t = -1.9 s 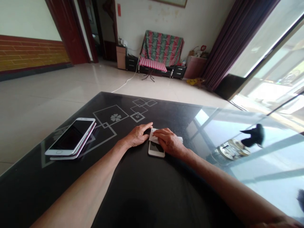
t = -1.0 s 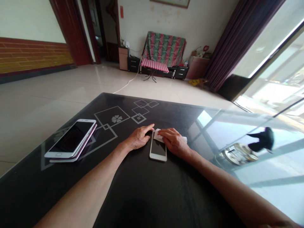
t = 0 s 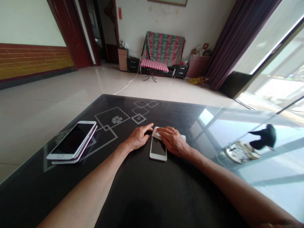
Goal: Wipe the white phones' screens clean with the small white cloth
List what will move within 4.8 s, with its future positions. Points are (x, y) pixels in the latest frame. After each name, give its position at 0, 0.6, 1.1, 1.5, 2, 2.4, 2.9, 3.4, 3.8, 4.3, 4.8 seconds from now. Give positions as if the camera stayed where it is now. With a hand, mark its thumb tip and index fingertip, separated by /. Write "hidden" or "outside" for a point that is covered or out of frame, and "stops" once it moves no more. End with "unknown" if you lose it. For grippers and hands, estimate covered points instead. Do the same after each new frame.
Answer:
small white cloth: (165, 135) (167, 151) (165, 135) (166, 148) (165, 136) (169, 149) (168, 138) (170, 138) (171, 143) (172, 149) (170, 141)
right hand: (162, 137)/(155, 133) (161, 153)/(153, 152) (162, 137)/(155, 132) (160, 153)/(151, 150) (161, 139)/(154, 134) (162, 152)/(155, 151) (166, 138)/(160, 137) (168, 136)/(163, 136) (168, 142)/(163, 141) (168, 146)/(163, 146) (166, 139)/(161, 138)

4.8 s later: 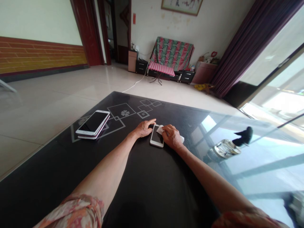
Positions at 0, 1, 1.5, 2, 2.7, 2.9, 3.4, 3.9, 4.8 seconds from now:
small white cloth: (168, 134) (165, 131) (166, 133) (164, 134) (167, 128) (168, 129) (168, 135) (172, 148) (163, 143)
right hand: (165, 132)/(161, 131) (162, 130)/(157, 129) (160, 134)/(156, 134) (158, 135)/(153, 134) (162, 128)/(157, 126) (164, 128)/(159, 128) (167, 132)/(164, 132) (165, 142)/(159, 142) (161, 141)/(154, 143)

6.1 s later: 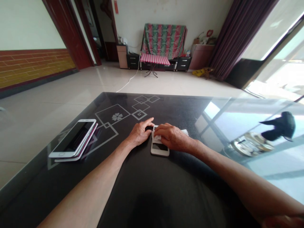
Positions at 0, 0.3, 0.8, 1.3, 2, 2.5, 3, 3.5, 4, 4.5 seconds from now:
small white cloth: (168, 136) (168, 131) (175, 143) (177, 142) (177, 148) (173, 138) (173, 136) (177, 148) (177, 147) (176, 149)
right hand: (163, 137)/(155, 138) (163, 131)/(155, 130) (167, 143)/(157, 142) (171, 140)/(164, 139) (171, 147)/(163, 146) (168, 135)/(161, 135) (168, 134)/(161, 133) (171, 145)/(162, 143) (171, 145)/(162, 144) (171, 149)/(161, 149)

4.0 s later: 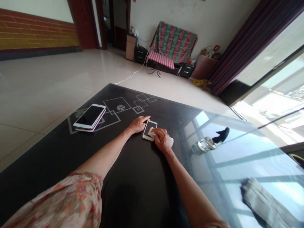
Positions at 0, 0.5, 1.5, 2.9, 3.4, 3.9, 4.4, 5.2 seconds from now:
small white cloth: (161, 137) (159, 138) (158, 137) (155, 138) (156, 127) (155, 138) (156, 126) (159, 141)
right hand: (157, 135)/(151, 133) (156, 137)/(150, 136) (154, 137)/(148, 135) (152, 138)/(145, 135) (153, 125)/(147, 124) (152, 139)/(145, 137) (153, 124)/(148, 124) (156, 141)/(149, 139)

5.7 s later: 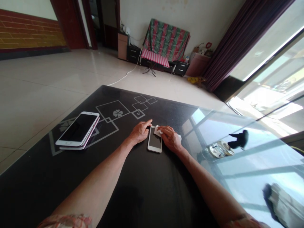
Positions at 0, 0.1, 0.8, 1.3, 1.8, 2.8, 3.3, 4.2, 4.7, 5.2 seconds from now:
small white cloth: (166, 134) (166, 134) (164, 137) (161, 138) (163, 134) (167, 134) (161, 144) (163, 147) (165, 136) (167, 135)
right hand: (162, 133)/(156, 132) (162, 133)/(156, 132) (159, 138)/(153, 135) (156, 140)/(149, 137) (158, 134)/(154, 130) (162, 133)/(157, 130) (155, 146)/(150, 147) (156, 149)/(152, 150) (157, 136)/(153, 132) (161, 135)/(156, 131)

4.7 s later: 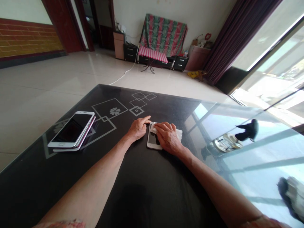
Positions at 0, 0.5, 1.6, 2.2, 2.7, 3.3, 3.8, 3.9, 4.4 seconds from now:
small white cloth: (166, 132) (168, 131) (168, 137) (167, 139) (165, 143) (168, 139) (174, 138) (174, 138) (163, 138)
right hand: (158, 132)/(152, 128) (161, 131)/(156, 127) (161, 138)/(156, 139) (159, 143)/(154, 144) (157, 148)/(152, 150) (159, 142)/(154, 142) (163, 135)/(159, 136) (163, 134)/(158, 134) (155, 140)/(148, 139)

